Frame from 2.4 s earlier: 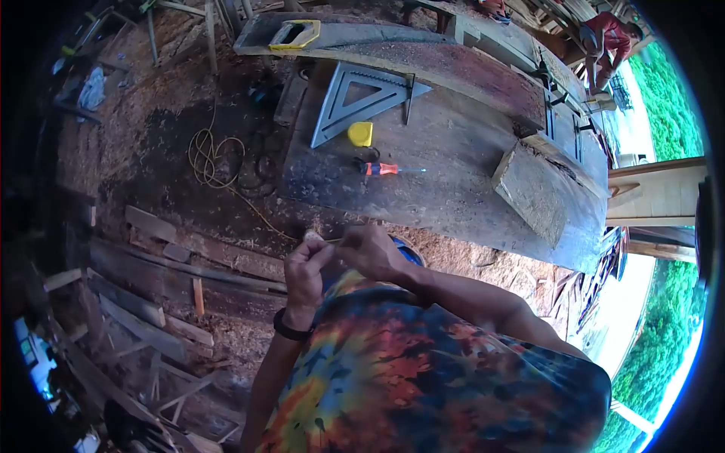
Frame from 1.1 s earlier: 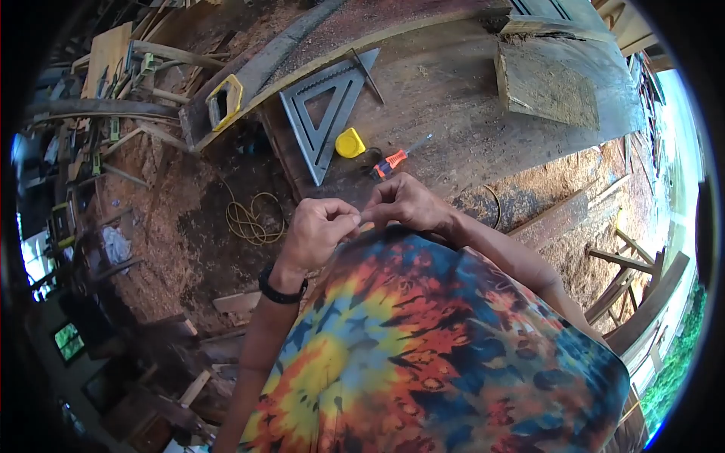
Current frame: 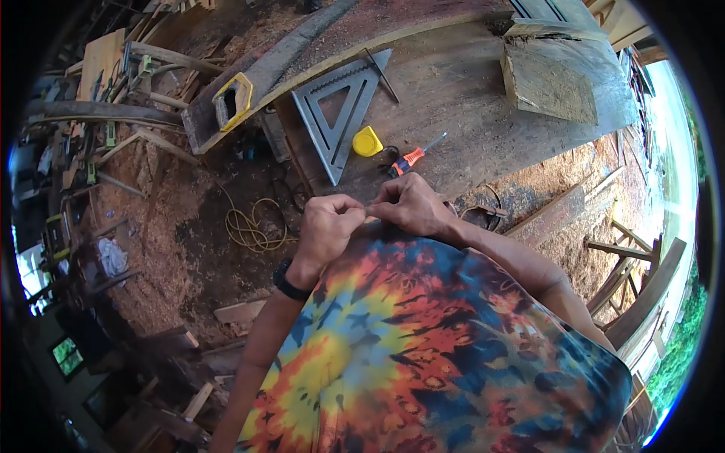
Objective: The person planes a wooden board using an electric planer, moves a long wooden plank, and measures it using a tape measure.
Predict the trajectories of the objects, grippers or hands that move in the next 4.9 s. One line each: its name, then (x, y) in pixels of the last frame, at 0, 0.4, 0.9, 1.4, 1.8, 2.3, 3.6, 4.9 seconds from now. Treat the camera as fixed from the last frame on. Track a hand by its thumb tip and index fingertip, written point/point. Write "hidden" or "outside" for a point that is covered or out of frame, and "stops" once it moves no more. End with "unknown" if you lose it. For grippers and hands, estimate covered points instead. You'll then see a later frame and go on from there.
left hand: (359, 210)/(361, 212) (361, 199)/(361, 200) (357, 201)/(355, 199) (395, 205)/(392, 201) (398, 212)/(405, 203) (385, 179)/(396, 181) (364, 152)/(377, 158) (375, 187)/(374, 188)
right hand: (374, 211)/(378, 210) (373, 200)/(377, 198) (373, 202)/(377, 201) (402, 207)/(405, 208) (408, 201)/(413, 203) (401, 187)/(404, 193) (380, 161)/(388, 165) (384, 190)/(390, 198)

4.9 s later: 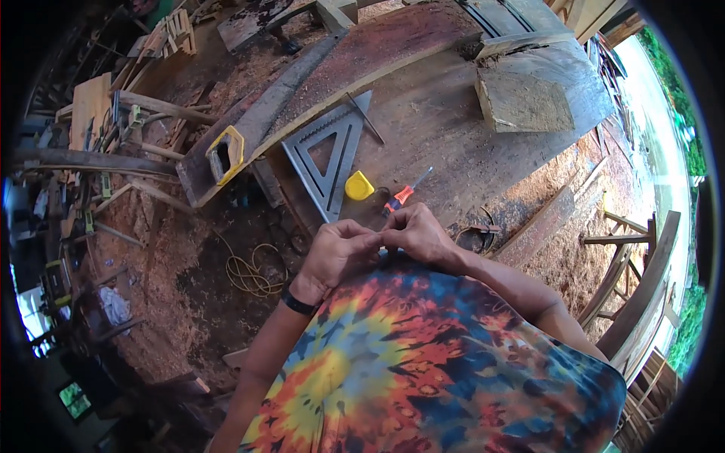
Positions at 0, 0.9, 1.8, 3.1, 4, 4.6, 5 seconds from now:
left hand: (373, 235)/(372, 235) (379, 251)/(377, 242) (364, 225)/(374, 222) (360, 220)/(368, 218) (352, 210)/(361, 209) (351, 209)/(360, 206) (357, 212)/(368, 210)
right hand: (381, 236)/(387, 242) (382, 247)/(388, 249) (378, 223)/(383, 218) (374, 213)/(375, 222) (372, 209)/(377, 209) (369, 207)/(378, 204) (378, 196)/(378, 203)

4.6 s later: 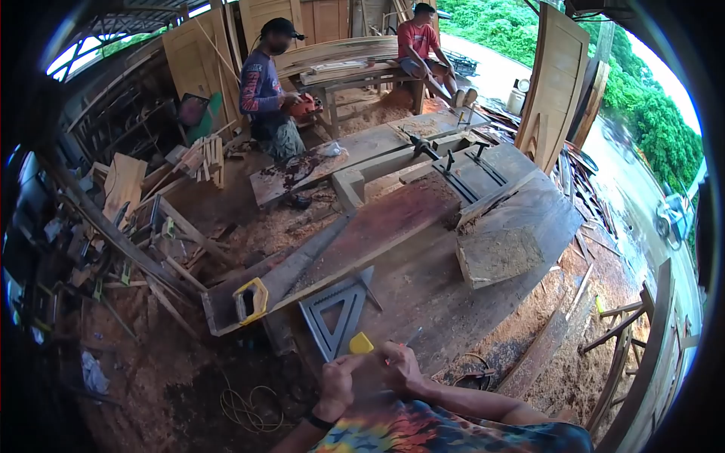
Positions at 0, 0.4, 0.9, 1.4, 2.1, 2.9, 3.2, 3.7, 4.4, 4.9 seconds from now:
dark pencil: (370, 293) (370, 293) (370, 293) (370, 293) (370, 293) (370, 293) (370, 293) (371, 293) (407, 329) (446, 434)
left hand: (356, 358)/(362, 357) (361, 359)/(369, 358) (380, 362)/(383, 357) (389, 361)/(394, 363) (378, 364)/(385, 370) (346, 366)/(349, 366) (345, 373)/(348, 374) (357, 383)/(358, 382) (367, 382)/(364, 383) (366, 391)/(365, 390)
right hand: (370, 356)/(376, 355) (376, 349)/(377, 354) (397, 346)/(393, 357) (397, 357)/(396, 359) (388, 364)/(389, 361) (383, 368)/(376, 370) (374, 359)/(371, 359) (373, 301)/(379, 298) (401, 347)/(407, 347) (447, 429)/(443, 433)

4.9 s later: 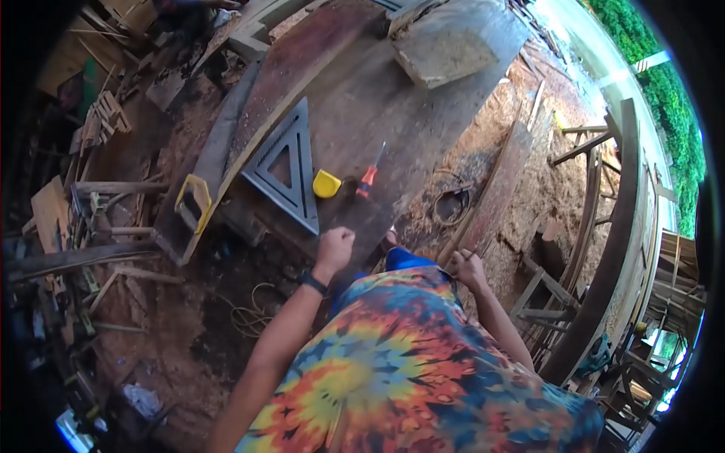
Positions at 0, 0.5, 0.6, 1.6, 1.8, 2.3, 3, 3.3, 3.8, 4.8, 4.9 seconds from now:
yellow tape measure: (325, 183) (330, 183) (327, 182) (544, 192) (564, 163) (576, 114) (580, 65) (587, 54) (598, 56) (640, 109) (640, 112)
dark pencil: (457, 258) (479, 316) (485, 297) hidden hidden hidden hidden hidden (608, 74) (628, 95) (627, 95)
left hand: (353, 236)/(352, 236) (337, 202)/(336, 173) (330, 200)/(333, 173) (548, 192)/(541, 175) (562, 170)/(568, 162) (581, 118)/(572, 114) (574, 70)/(570, 70) (582, 58)/(578, 58) (595, 57)/(594, 58) (638, 108)/(638, 108) (638, 111)/(638, 111)
right hand: (454, 253)/(452, 258) (467, 319)/(462, 319) (474, 295)/(470, 297) (546, 198)/(541, 195) (559, 168)/(555, 167) (578, 119)/(575, 120) (606, 101)/(606, 101) (608, 83)/(607, 83) (606, 73)/(606, 75) (630, 100)/(628, 101) (629, 101)/(627, 101)

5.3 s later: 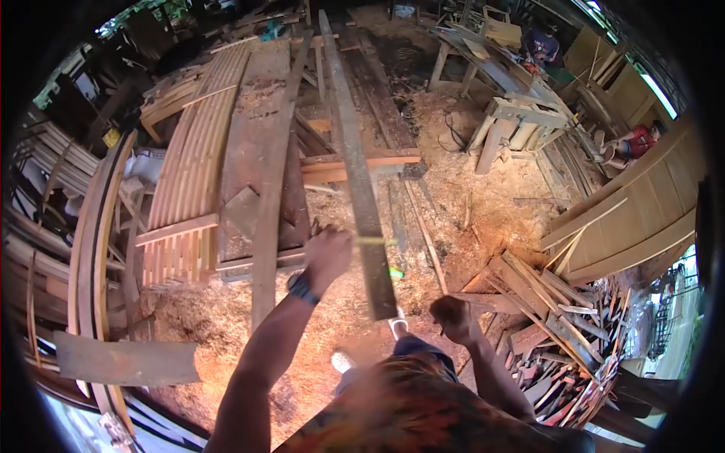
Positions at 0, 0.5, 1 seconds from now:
yellow tape measure: (339, 241) (341, 231) (350, 270)
dark pencil: (446, 299) (462, 353) (473, 397)
left hand: (352, 241)/(350, 239) (350, 232)/(348, 231) (363, 270)/(360, 267)
right hand: (436, 310)/(434, 311) (443, 375)/(447, 371) (473, 374)/(477, 370)

